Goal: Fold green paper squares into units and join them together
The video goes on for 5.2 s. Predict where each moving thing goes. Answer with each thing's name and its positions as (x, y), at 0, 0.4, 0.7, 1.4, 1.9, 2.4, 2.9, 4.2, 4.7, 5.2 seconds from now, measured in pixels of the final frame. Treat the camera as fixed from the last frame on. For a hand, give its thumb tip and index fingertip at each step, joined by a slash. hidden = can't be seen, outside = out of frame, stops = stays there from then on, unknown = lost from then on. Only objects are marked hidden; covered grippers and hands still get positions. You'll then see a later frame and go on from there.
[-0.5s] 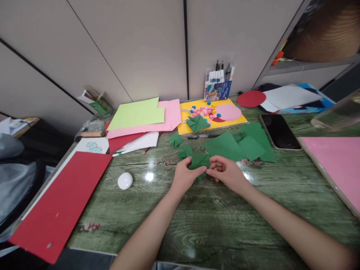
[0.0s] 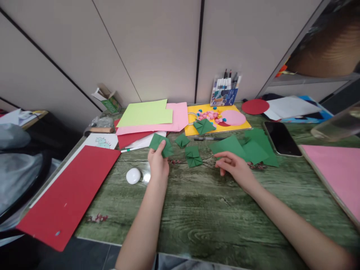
green folded paper assembly: (161, 145) (172, 144) (167, 144) (209, 166) (212, 167) (212, 166) (210, 166) (211, 167) (211, 168) (212, 173)
green folded paper unit: (192, 152) (192, 150) (183, 147) (231, 165) (227, 169) (228, 164) (225, 167) (226, 171) (226, 172) (225, 176)
left hand: (166, 140)/(161, 140) (177, 143)/(173, 141) (173, 142)/(170, 140) (218, 169)/(215, 165) (221, 172)/(216, 166) (218, 170)/(214, 164) (218, 171)/(211, 167) (221, 173)/(208, 173) (220, 174)/(207, 175) (221, 180)/(208, 178)
right hand: (218, 162)/(216, 157) (197, 153)/(200, 153) (190, 153)/(192, 153) (237, 169)/(241, 173) (236, 169)/(235, 170) (237, 166)/(235, 166) (236, 169)/(233, 168) (233, 168)/(231, 170) (231, 169)/(230, 172) (230, 171)/(228, 174)

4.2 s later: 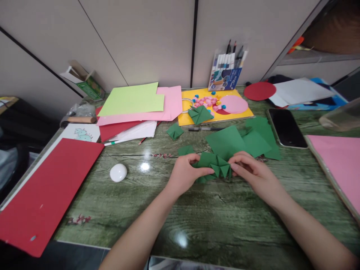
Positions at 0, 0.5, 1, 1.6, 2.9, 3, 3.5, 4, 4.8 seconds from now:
left hand: (217, 171)/(202, 171) (216, 172)/(201, 172) (216, 179)/(202, 176) (214, 173)/(204, 172) (213, 170)/(208, 167) (214, 171)/(209, 167) (215, 173)/(211, 169) (217, 173)/(213, 167) (214, 169)/(209, 166)
right hand: (231, 165)/(229, 167) (229, 166)/(227, 168) (227, 168)/(224, 171) (223, 168)/(225, 170) (223, 167)/(224, 169) (223, 166)/(224, 169) (224, 164)/(225, 168) (230, 161)/(230, 163) (224, 166)/(226, 169)

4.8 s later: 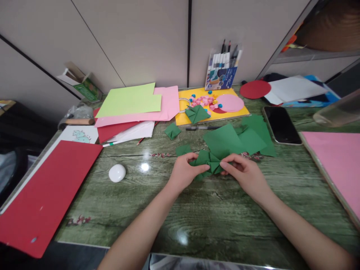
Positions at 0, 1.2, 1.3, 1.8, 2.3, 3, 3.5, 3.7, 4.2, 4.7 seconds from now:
green folded paper assembly: (202, 160) (203, 159) (203, 159) (203, 159) (204, 164) (204, 164) (204, 165) (204, 165) stops
right hand: (220, 164)/(222, 166) (227, 160)/(225, 162) (226, 161)/(226, 163) (224, 161)/(224, 165) (222, 163)/(220, 167) (219, 163)/(219, 166) stops

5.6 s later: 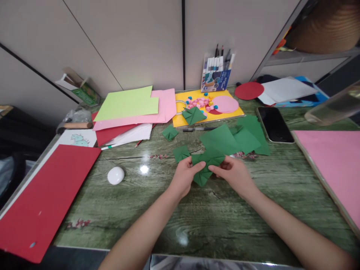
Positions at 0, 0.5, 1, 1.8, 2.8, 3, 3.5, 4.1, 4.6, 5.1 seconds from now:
green folded paper assembly: (203, 167) (201, 166) (202, 166) (202, 168) (202, 173) (208, 184) (217, 210) (208, 191) (196, 170) (201, 169)
green folded paper unit: (214, 158) (211, 156) (209, 156) (207, 158) (203, 160) (210, 170) (225, 194) (213, 177) (197, 157) (199, 157)
green folded paper unit: (182, 154) (182, 154) (182, 154) (182, 154) (182, 154) (182, 154) (182, 154) (184, 155) (224, 149) (221, 156)
left hand: (207, 163)/(207, 160) (208, 166)/(205, 161) (209, 167)/(204, 161) (209, 165)/(200, 159) (208, 168)/(209, 163) (217, 181)/(217, 176) (227, 215)/(224, 207) (216, 193)/(216, 185) (205, 166)/(206, 161) (207, 166)/(206, 162)
right hand: (209, 167)/(212, 167) (210, 164)/(213, 169) (208, 166)/(215, 168) (207, 166)/(210, 167) (209, 173)/(211, 161) (222, 159)/(221, 155) (209, 164)/(207, 162) (191, 161)/(189, 155) (232, 151)/(233, 154) (226, 157)/(228, 160)

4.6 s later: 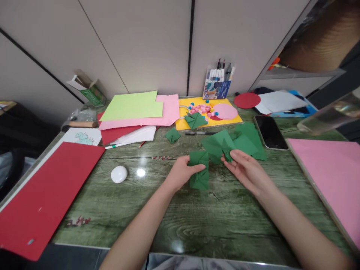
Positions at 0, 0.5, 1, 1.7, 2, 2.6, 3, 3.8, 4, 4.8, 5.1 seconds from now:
green folded paper assembly: (199, 170) (203, 170) (202, 167) (202, 167) (203, 170) (204, 172) (202, 172) (203, 175) stops
green folded paper unit: (225, 151) (222, 158) (222, 157) (218, 159) (222, 158) (216, 163) stops
right hand: (233, 154)/(233, 157) (226, 159)/(228, 162) (227, 158)/(231, 163) (222, 162)/(223, 160) (229, 161)/(229, 160) (223, 163)/(222, 160) (222, 163)/(219, 162) (218, 165)/(216, 163) (217, 165)/(215, 164) (211, 168)/(214, 163) (212, 166)/(215, 163)

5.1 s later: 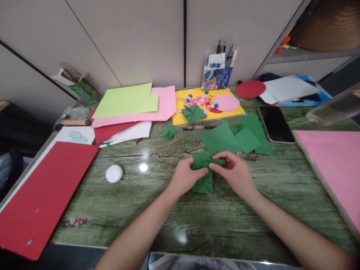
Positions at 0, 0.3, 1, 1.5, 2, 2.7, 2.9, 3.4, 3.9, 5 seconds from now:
green folded paper unit: (212, 160) (212, 159) (211, 158) (208, 158) (210, 159) (211, 156) (211, 155) (210, 157) (200, 151) (207, 159)
left hand: (209, 170)/(209, 165) (209, 169)/(208, 163) (208, 164)/(208, 162) (208, 165)/(208, 163) (205, 164)/(206, 162) (205, 164)/(205, 163) (205, 164)/(204, 163) (207, 166)/(206, 165) (203, 159)/(202, 154) (207, 167)/(205, 164)
right hand: (210, 164)/(214, 160) (211, 163)/(214, 160) (212, 164)/(211, 159) (213, 165)/(211, 162) (215, 158)/(219, 158) (214, 159)/(219, 165) (212, 163)/(219, 167) (209, 166)/(217, 170) (209, 170)/(209, 160) (208, 167)/(211, 167)

